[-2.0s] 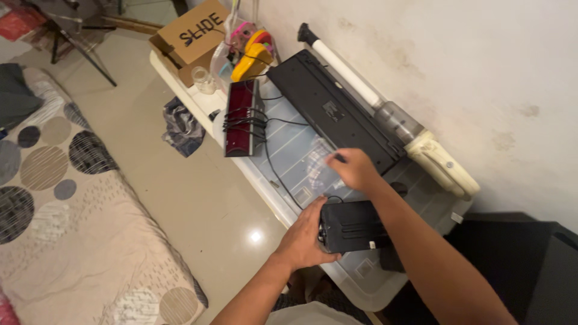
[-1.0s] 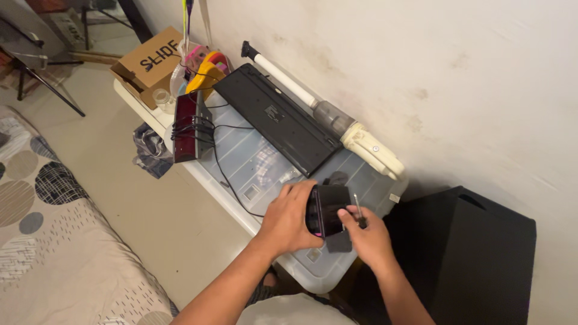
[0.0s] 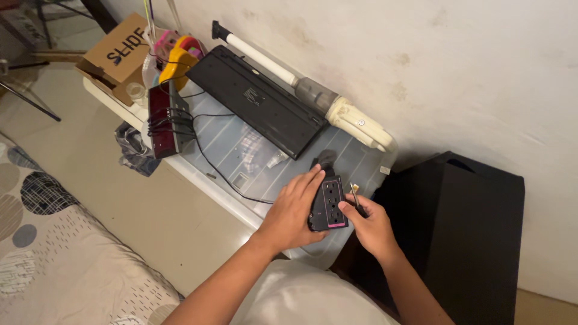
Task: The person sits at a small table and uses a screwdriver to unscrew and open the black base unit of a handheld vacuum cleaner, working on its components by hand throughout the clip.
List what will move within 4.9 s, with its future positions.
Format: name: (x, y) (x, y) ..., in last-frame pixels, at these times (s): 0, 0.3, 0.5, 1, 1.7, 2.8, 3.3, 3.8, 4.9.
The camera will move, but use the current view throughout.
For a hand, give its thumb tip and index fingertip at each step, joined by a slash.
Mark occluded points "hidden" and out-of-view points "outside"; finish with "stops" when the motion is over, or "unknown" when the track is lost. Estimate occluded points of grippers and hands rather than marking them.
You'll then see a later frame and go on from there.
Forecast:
black metal power box with sockets and vents: (326, 204) (322, 206) (324, 207) (335, 188) (337, 182) (315, 211) (309, 215) (311, 215) (323, 215)
small black-handled screwdriver: (358, 203) (360, 208) (361, 209) (372, 204) (366, 207) hidden hidden hidden (350, 189)
left hand: (324, 235)/(320, 171) (316, 236)/(297, 166) (315, 236)/(300, 169) (330, 218)/(313, 163) (339, 211)/(313, 160) (314, 173)/(314, 168) (317, 166)/(321, 164) (315, 183)/(318, 170) (333, 196)/(328, 175)
right hand: (343, 204)/(341, 198) (345, 209)/(342, 201) (347, 209)/(345, 200) (358, 204)/(356, 198) (331, 205)/(363, 178) (350, 200)/(346, 196) (339, 204)/(336, 201) (339, 204)/(334, 204) (358, 196)/(354, 184)

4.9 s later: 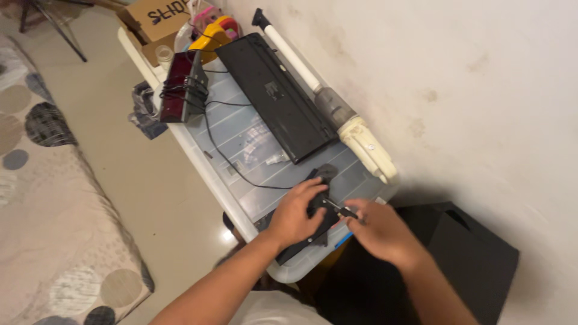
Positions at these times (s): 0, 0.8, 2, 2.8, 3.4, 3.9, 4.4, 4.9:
left hand: (321, 212)/(323, 188) (330, 212)/(329, 205) stops
right hand: (348, 220)/(348, 207) (337, 209)/(339, 199) (328, 211)/(336, 201) (334, 208)/(339, 205) (334, 214)/(335, 193) (329, 213)/(332, 202) (331, 213)/(331, 199) (332, 216)/(334, 210)

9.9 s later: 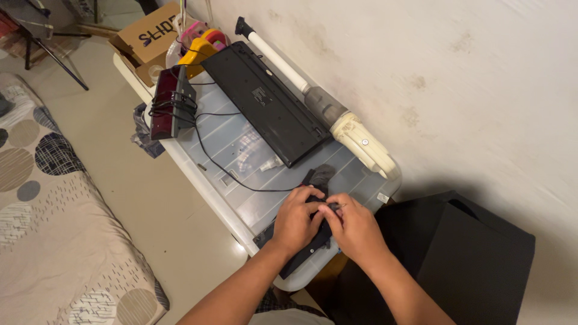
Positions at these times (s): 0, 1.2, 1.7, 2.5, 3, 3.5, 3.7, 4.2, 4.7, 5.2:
left hand: (324, 211)/(326, 205) (325, 213)/(324, 206) (325, 213)/(324, 206) (327, 216)/(330, 202) (328, 216)/(330, 204) (334, 214)/(338, 204) (336, 220)/(342, 208) (334, 216)/(338, 203) (334, 212)/(340, 201) (330, 209)/(334, 201)
right hand: (323, 210)/(328, 202) (326, 208)/(333, 202) (327, 212)/(330, 200) (328, 215)/(333, 205) (331, 217)/(332, 205) (329, 216)/(342, 209) (334, 216)/(339, 208) (329, 215)/(336, 206) (327, 209)/(336, 203) (330, 207)/(338, 199)

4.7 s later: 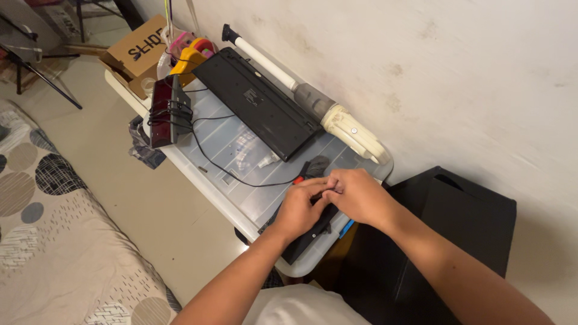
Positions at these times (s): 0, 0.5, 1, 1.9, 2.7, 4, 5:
black metal power box with sockets and vents: (309, 227) (308, 226) (308, 225) (310, 223) (309, 224) (313, 215) (312, 216)
left hand: (332, 195)/(336, 184) (328, 193)/(331, 185) (328, 192)/(330, 183) (331, 196)/(334, 186) (327, 201)/(326, 184) (332, 223)/(297, 180) (332, 222)/(297, 176)
right hand: (325, 192)/(333, 186) (327, 191)/(334, 183) (323, 190)/(337, 186) (328, 196)/(335, 188) (325, 191)/(331, 189) (338, 196)/(334, 192) (336, 197)/(329, 190)

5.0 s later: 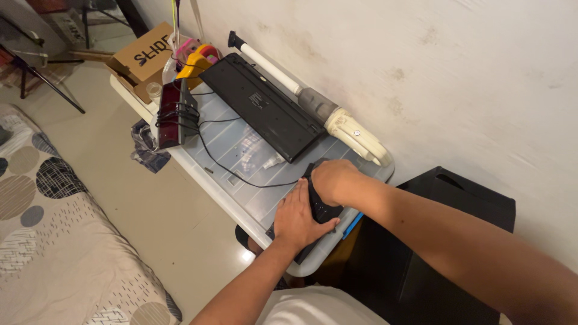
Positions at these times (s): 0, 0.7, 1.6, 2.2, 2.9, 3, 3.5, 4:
left hand: (336, 223)/(302, 177) (323, 199)/(327, 188) (323, 199)/(323, 183) stops
right hand: (341, 198)/(333, 191) (331, 197)/(330, 189) (328, 204)/(325, 197) (330, 202)/(325, 195) (339, 201)/(333, 195) stops

